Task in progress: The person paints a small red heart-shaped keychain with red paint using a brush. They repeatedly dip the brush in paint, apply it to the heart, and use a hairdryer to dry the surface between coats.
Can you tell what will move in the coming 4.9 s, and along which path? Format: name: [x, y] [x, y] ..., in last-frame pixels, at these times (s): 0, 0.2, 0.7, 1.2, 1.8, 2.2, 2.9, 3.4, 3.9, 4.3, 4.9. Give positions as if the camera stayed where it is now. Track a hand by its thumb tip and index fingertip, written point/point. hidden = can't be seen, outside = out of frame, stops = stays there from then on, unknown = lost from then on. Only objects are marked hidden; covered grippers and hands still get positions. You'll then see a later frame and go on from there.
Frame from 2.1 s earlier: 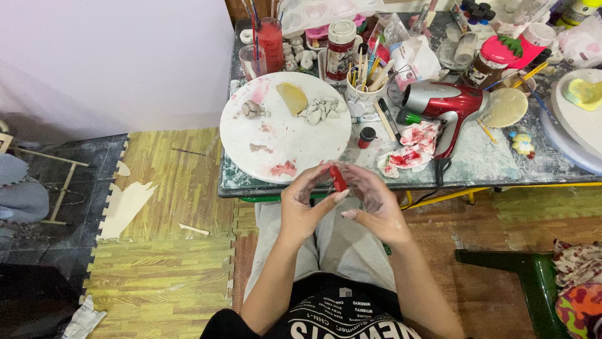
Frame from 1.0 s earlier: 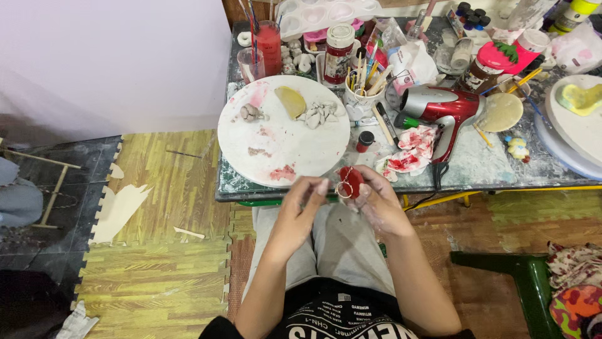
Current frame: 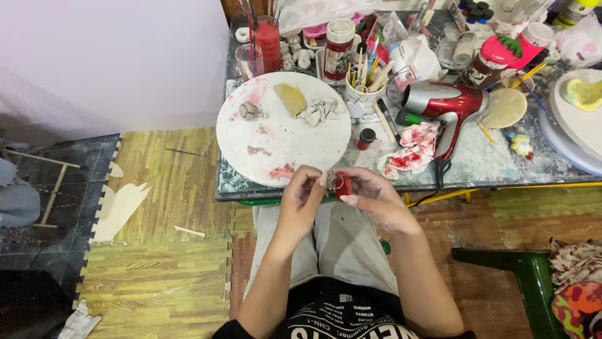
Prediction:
red heart-shaped keychain: [343, 186] [345, 192] [343, 198] [347, 189] [346, 183] [332, 188] [328, 189] [333, 187] [336, 183] stops
left hand: [325, 181]/[324, 183] [326, 173]/[326, 177] [322, 166]/[316, 157] [329, 153]/[325, 145] [319, 157]/[320, 145] [296, 158]/[312, 143] [299, 162]/[323, 150] [320, 163]/[328, 144] [341, 191]/[326, 141] [339, 188]/[327, 140] [339, 181]/[328, 142]
right hand: [348, 200]/[339, 173] [352, 198]/[340, 176] [357, 199]/[338, 184] [366, 175]/[329, 182] [337, 195]/[345, 166] [320, 199]/[341, 172] [322, 205]/[338, 176] [328, 205]/[336, 173] [335, 205]/[339, 169] stops

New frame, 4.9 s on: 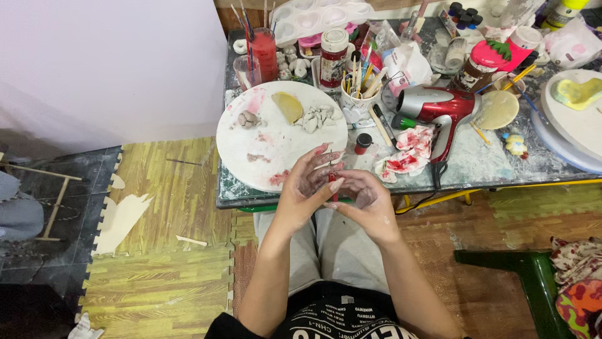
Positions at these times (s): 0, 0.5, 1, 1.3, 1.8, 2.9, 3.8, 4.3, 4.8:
red heart-shaped keychain: [334, 184] [335, 188] [340, 179] [344, 180] [338, 190] [347, 196] [341, 195] [337, 193] [333, 192]
left hand: [335, 184]/[324, 147] [331, 181]/[326, 152] [327, 179]/[330, 159] [325, 179]/[327, 162] [328, 173]/[331, 152] [332, 169]/[337, 147] [339, 216]/[341, 173] [332, 214]/[329, 176] [334, 210]/[328, 175]
right hand: [335, 207]/[340, 174] [333, 206]/[343, 170] [334, 195]/[351, 160] [337, 196]/[351, 164] [336, 211]/[336, 179] [365, 201]/[338, 185] [344, 210]/[338, 172] [337, 216]/[333, 166] [344, 188]/[331, 167]

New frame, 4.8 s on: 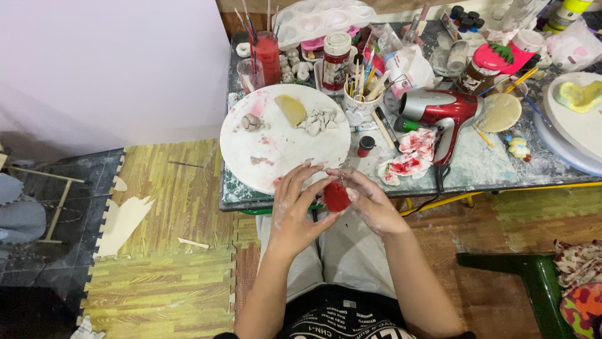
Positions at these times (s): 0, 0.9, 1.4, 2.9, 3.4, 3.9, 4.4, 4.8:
red heart-shaped keychain: [336, 196] [329, 184] [335, 159] [394, 101] [390, 102] [374, 111] [370, 114] [371, 109]
left hand: [338, 214]/[331, 178] [332, 197]/[318, 170] [337, 178]/[324, 147] [370, 105]/[372, 77] [368, 106]/[370, 82] [364, 108]/[365, 84] [359, 106]/[362, 84] [350, 108]/[348, 87]
right hand: [347, 191]/[334, 170] [351, 168]/[336, 161] [356, 144]/[354, 137] [406, 80]/[401, 79] [400, 81]/[394, 82] [384, 94]/[377, 91] [391, 95]/[385, 86] [386, 112]/[387, 95]

